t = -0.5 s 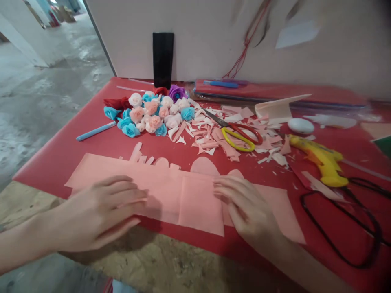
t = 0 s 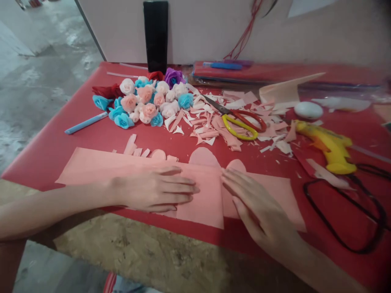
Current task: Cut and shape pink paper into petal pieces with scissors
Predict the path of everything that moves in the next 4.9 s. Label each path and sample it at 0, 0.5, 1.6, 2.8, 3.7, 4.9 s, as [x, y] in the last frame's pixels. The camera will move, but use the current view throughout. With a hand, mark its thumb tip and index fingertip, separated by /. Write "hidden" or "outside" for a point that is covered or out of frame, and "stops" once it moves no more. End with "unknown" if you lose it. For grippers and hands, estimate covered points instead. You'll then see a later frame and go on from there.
left hand: [175, 207]/[193, 200] [175, 205]/[192, 201] [212, 223]/[215, 191] [207, 219]/[220, 203] [206, 220]/[220, 203] [210, 226]/[215, 185]
right hand: [236, 200]/[219, 179] [240, 218]/[217, 211] [253, 227]/[220, 231] [250, 201]/[230, 184] [239, 201]/[222, 179] [251, 242]/[240, 248]

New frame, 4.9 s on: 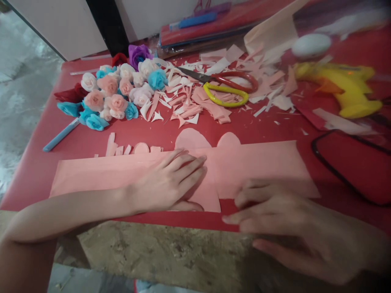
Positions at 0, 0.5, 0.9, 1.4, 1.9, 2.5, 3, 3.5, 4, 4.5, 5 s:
long pink paper strip: [189, 186] [188, 192] [184, 191] [182, 198] [176, 196] [168, 172] [179, 160] [200, 135] [198, 172] [188, 160] [189, 134]
left hand: [205, 213]/[205, 168] [196, 182]/[214, 173] [172, 195]/[191, 191] [200, 189]/[217, 199] [202, 176]/[210, 187] [214, 150]/[219, 154] [201, 118]/[183, 134] [184, 103]/[188, 114] [166, 103]/[190, 106] [157, 94]/[179, 84] [196, 126]/[193, 93]
right hand: [248, 224]/[238, 232] [240, 198]/[228, 202] [234, 192]/[220, 193] [238, 179]/[231, 177] [247, 172]/[239, 174] [231, 147]/[221, 152] [263, 66]/[244, 86] [234, 98]/[222, 98] [262, 93]/[238, 98] [271, 88]/[230, 104] [290, 59]/[246, 68]

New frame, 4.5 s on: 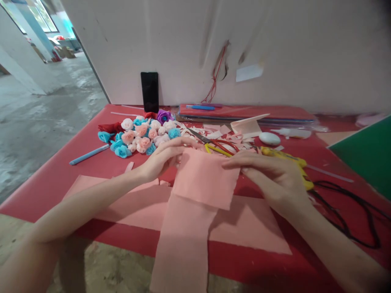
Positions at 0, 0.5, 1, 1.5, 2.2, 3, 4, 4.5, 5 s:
long pink paper strip: [199, 195] [199, 178] [201, 175] [202, 177] [223, 181] [220, 184] [215, 181] [194, 213] [186, 213]
left hand: [185, 152]/[198, 150] [204, 174]/[202, 152] [204, 172]/[202, 152] [205, 171]/[201, 156] [188, 175]/[214, 166] [191, 183]/[200, 181] [189, 161]/[184, 161] [169, 196]/[167, 179] [169, 226]/[173, 186]
right hand: [243, 166]/[225, 169] [251, 155]/[232, 154] [227, 161]/[218, 156] [214, 174]/[213, 176] [256, 181]/[246, 181] [253, 181]/[248, 183] [264, 172]/[261, 173] [211, 195]/[209, 198] [206, 206]/[197, 202]

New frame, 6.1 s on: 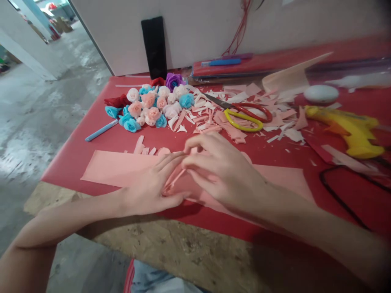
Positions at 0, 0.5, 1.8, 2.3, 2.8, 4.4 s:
long pink paper strip: [195, 186] [171, 171] [179, 166] [178, 165] [177, 167] [179, 170]
left hand: [186, 189]/[191, 161] [163, 161]/[168, 157] [164, 153]/[159, 171] [162, 154]/[159, 172] [163, 159]/[162, 174] [156, 161]/[166, 154]
right hand: [191, 164]/[185, 171] [150, 139]/[146, 146] [179, 152]/[182, 151] [191, 149]/[201, 153] [181, 161]/[190, 164] [190, 148]/[182, 149]

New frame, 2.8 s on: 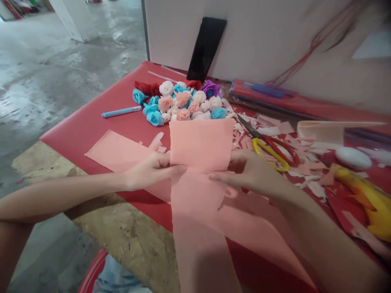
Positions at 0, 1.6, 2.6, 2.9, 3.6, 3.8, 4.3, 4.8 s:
long pink paper strip: [199, 181] [199, 185] [198, 175] [195, 172] [199, 184] [201, 188] [202, 192] [205, 197]
left hand: [186, 167]/[178, 181] [179, 167]/[190, 162] [185, 163]/[186, 162] [186, 163]/[172, 170] [187, 174]/[169, 179] [189, 180]/[176, 185] [187, 183]/[176, 188] unknown
right hand: [206, 176]/[213, 182] [218, 165]/[207, 163] [231, 157]/[213, 152] [238, 154]/[217, 149] [222, 160]/[213, 168] [219, 158]/[208, 171] [213, 171]/[216, 177] [212, 172]/[202, 170]

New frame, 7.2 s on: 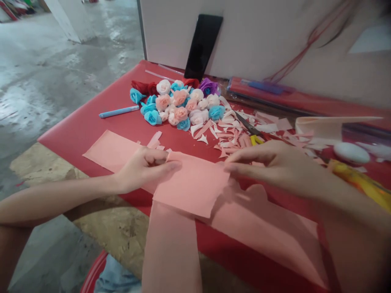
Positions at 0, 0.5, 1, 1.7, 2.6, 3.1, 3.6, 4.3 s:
long pink paper strip: [186, 195] [187, 192] [185, 183] [190, 175] [192, 174] [191, 204] [199, 204] [194, 183]
left hand: [178, 165]/[149, 170] [177, 156]/[165, 170] [186, 179]/[181, 185] [183, 166]/[184, 170] [181, 166]/[181, 170] [177, 170]/[188, 166] [165, 166]/[183, 165] [186, 176]/[182, 165]
right hand: [219, 170]/[223, 177] [204, 165]/[226, 177] [210, 151]/[215, 160] [202, 169]/[208, 171] [198, 170]/[215, 182] [210, 171]/[195, 171] [226, 165]/[208, 171] [217, 157]/[207, 159]

